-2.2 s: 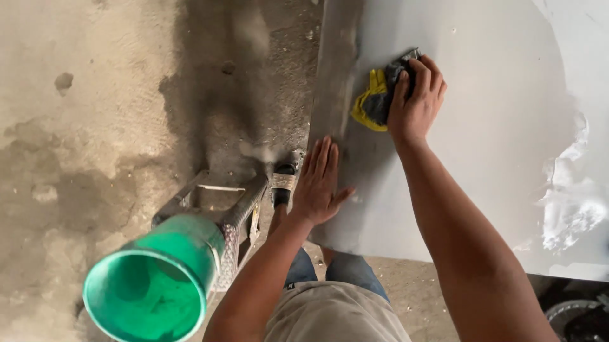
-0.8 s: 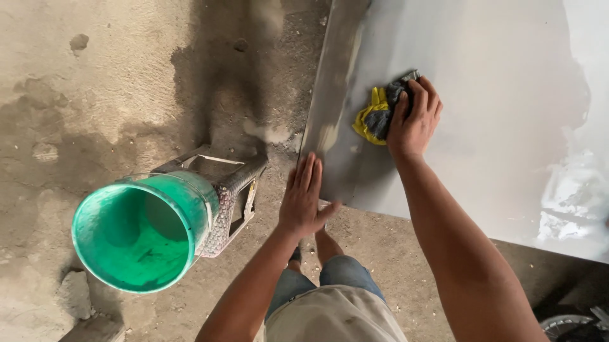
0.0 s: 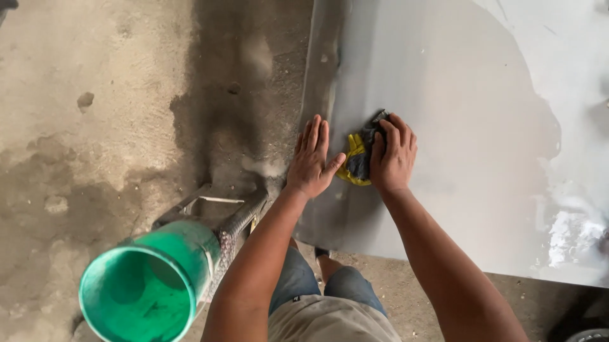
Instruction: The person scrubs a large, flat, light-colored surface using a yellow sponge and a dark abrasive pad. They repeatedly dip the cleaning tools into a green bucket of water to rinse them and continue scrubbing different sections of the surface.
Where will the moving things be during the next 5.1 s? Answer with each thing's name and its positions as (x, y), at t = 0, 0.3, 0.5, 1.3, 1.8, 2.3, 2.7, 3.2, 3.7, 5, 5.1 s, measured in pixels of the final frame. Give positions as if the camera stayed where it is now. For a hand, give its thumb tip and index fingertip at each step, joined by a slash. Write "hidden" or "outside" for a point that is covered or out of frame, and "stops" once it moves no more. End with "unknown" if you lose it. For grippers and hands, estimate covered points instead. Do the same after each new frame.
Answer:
yellow and dark grey sponge cloth: (360, 158) (365, 125) (367, 112) (368, 103) (368, 103) (367, 105) (368, 106) (374, 104) (372, 158) (445, 128) (473, 102)
small dark abrasive pad: (382, 117) (388, 83) (393, 71) (396, 63) (397, 63) (396, 64) (396, 65) (402, 62) (448, 97) (399, 70) (401, 42)
left hand: (343, 156)/(322, 119) (342, 122)/(320, 87) (343, 87)/(322, 52) (360, 32)/outside (341, 114)/(338, 69) (344, 55)/(322, 19) (336, 71)/(314, 37) (365, 152)/(353, 117) (375, 181)/(372, 156) (398, 112)/(400, 75) (409, 93)/(403, 54)
right hand: (381, 134)/(385, 120) (387, 101)/(390, 89) (391, 87)/(393, 76) (391, 82)/(395, 68) (392, 82)/(396, 68) (393, 84)/(396, 70) (394, 85)/(397, 72) (398, 82)/(401, 69) (440, 112)/(441, 98) (431, 148)/(440, 122) (453, 116)/(476, 92)

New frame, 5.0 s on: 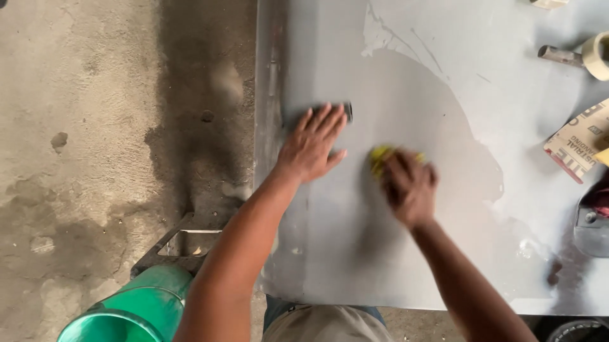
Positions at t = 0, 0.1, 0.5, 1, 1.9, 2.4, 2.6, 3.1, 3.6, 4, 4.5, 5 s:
yellow and dark grey sponge cloth: (392, 165) (417, 139) (421, 135) (416, 136) (411, 140) (413, 138) (414, 139) (396, 178) (323, 159) (480, 116) (409, 222) (503, 216)
small dark abrasive pad: (343, 112) (342, 86) (344, 151) (327, 201) (304, 113) (335, 155) (342, 134) (340, 175) (342, 201) (338, 193) (318, 185) (430, 231)
left hand: (345, 153)/(345, 117) (354, 134)/(346, 97) (354, 193)/(344, 154) (335, 239)/(326, 197) (318, 157)/(304, 119) (344, 203)/(337, 161) (366, 182)/(347, 145) (367, 211)/(340, 181) (366, 233)/(347, 201) (358, 229)/(339, 198) (348, 210)/(320, 187) (431, 263)/(424, 228)
right hand: (381, 184)/(386, 160) (400, 152)/(419, 130) (398, 149)/(417, 129) (397, 151)/(416, 130) (392, 154)/(412, 133) (395, 153)/(413, 131) (399, 158)/(414, 132) (398, 189)/(397, 175) (329, 163)/(331, 148) (458, 121)/(476, 102) (414, 238)/(407, 221) (488, 226)/(503, 205)

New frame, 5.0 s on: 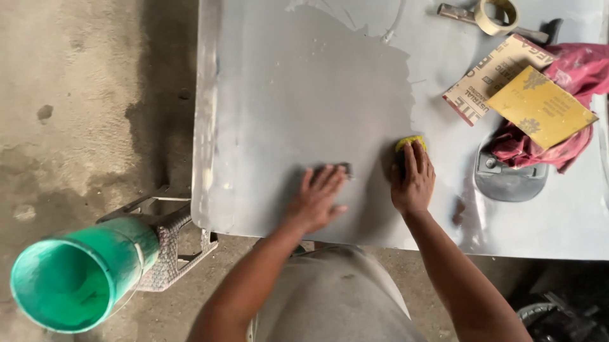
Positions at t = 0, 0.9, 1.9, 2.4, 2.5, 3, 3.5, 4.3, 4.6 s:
yellow and dark grey sponge cloth: (408, 154) (376, 190) (318, 220) (367, 213) (383, 204) (386, 205) (383, 200) (392, 203) (395, 202)
small dark abrasive pad: (341, 171) (274, 194) (273, 218) (285, 199) (317, 218) (307, 215) (282, 213) (313, 232) (280, 215)
left hand: (341, 201)/(336, 168) (289, 228)/(273, 194) (272, 252)/(270, 217) (304, 235)/(289, 202) (325, 252)/(314, 218) (324, 246)/(304, 216) (305, 240)/(279, 214) (314, 264)/(311, 233) (307, 243)/(285, 217)
right hand: (396, 165)/(408, 142) (364, 210)/(377, 179) (306, 232)/(320, 212) (357, 226)/(367, 204) (372, 219)/(383, 195) (380, 232)/(385, 196) (375, 215)/(383, 191) (381, 215)/(394, 194) (383, 216)/(396, 193)

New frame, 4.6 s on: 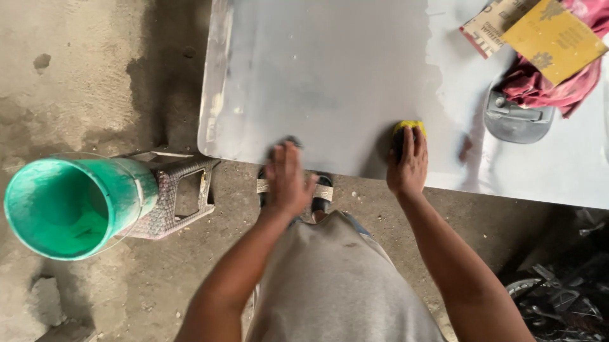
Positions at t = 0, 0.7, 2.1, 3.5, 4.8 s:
yellow and dark grey sponge cloth: (407, 136) (405, 135) (407, 124) (302, 106) (321, 108)
small dark abrasive pad: (290, 143) (357, 151) (254, 119) (222, 141) (282, 115)
left hand: (316, 174)/(295, 146) (366, 182)/(354, 149) (278, 148)/(258, 123) (224, 169)/(224, 136) (281, 142)/(284, 108)
right hand: (395, 151)/(409, 126) (392, 151)/(405, 127) (397, 126)/(412, 113) (289, 119)/(299, 102) (320, 120)/(324, 100)

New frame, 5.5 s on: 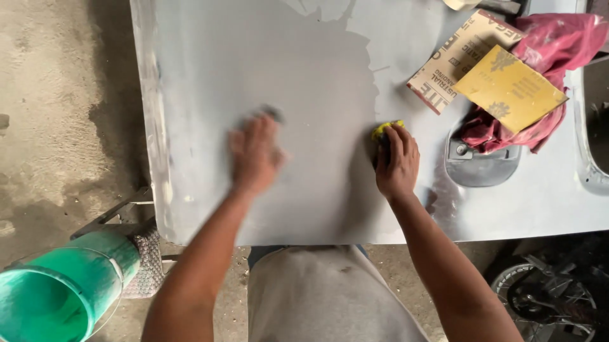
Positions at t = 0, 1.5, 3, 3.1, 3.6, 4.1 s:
yellow and dark grey sponge cloth: (385, 138) (444, 190) (310, 217) (332, 218) (448, 213) (435, 204)
small dark abrasive pad: (271, 115) (401, 103) (226, 197) (225, 199) (425, 236) (313, 213)
left hand: (287, 155)/(274, 120) (406, 149)/(400, 108) (249, 225)/(226, 199) (251, 225)/(226, 200) (416, 266)/(412, 231) (342, 234)/(312, 216)
right hand: (381, 146)/(388, 126) (435, 197)/(450, 182) (318, 224)/(319, 211) (338, 228)/(340, 214) (442, 214)/(456, 205) (431, 207)/(440, 194)

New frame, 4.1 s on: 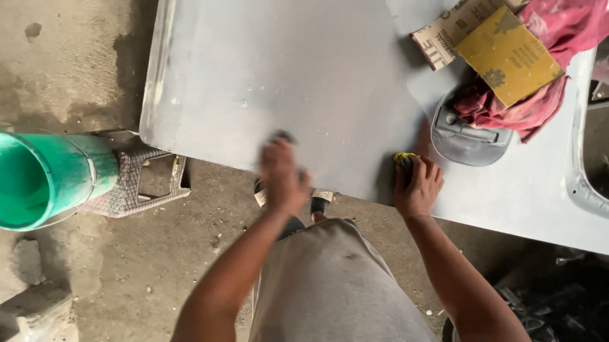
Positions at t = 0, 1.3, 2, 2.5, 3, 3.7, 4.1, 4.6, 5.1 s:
yellow and dark grey sponge cloth: (404, 165) (375, 148) (231, 103) (352, 92) (293, 54) (104, 147) (9, 191) hidden hidden
small dark abrasive pad: (283, 140) (250, 130) (209, 136) (260, 136) (167, 92) (104, 177) (10, 220) (12, 221) (11, 208)
left hand: (305, 172)/(281, 142) (271, 159)/(246, 132) (213, 168)/(210, 140) (249, 165)/(260, 133) (176, 112)/(171, 94) (106, 183)/(106, 178) (15, 224)/(19, 219) (11, 224)/(17, 220) (12, 213)/(16, 209)
right hand: (399, 167)/(412, 155) (370, 151)/(383, 139) (231, 111)/(234, 91) (346, 96)/(360, 88) (285, 59)/(297, 36) (92, 141)/(99, 134) outside (37, 196)/(38, 190) (85, 192)/(86, 189)

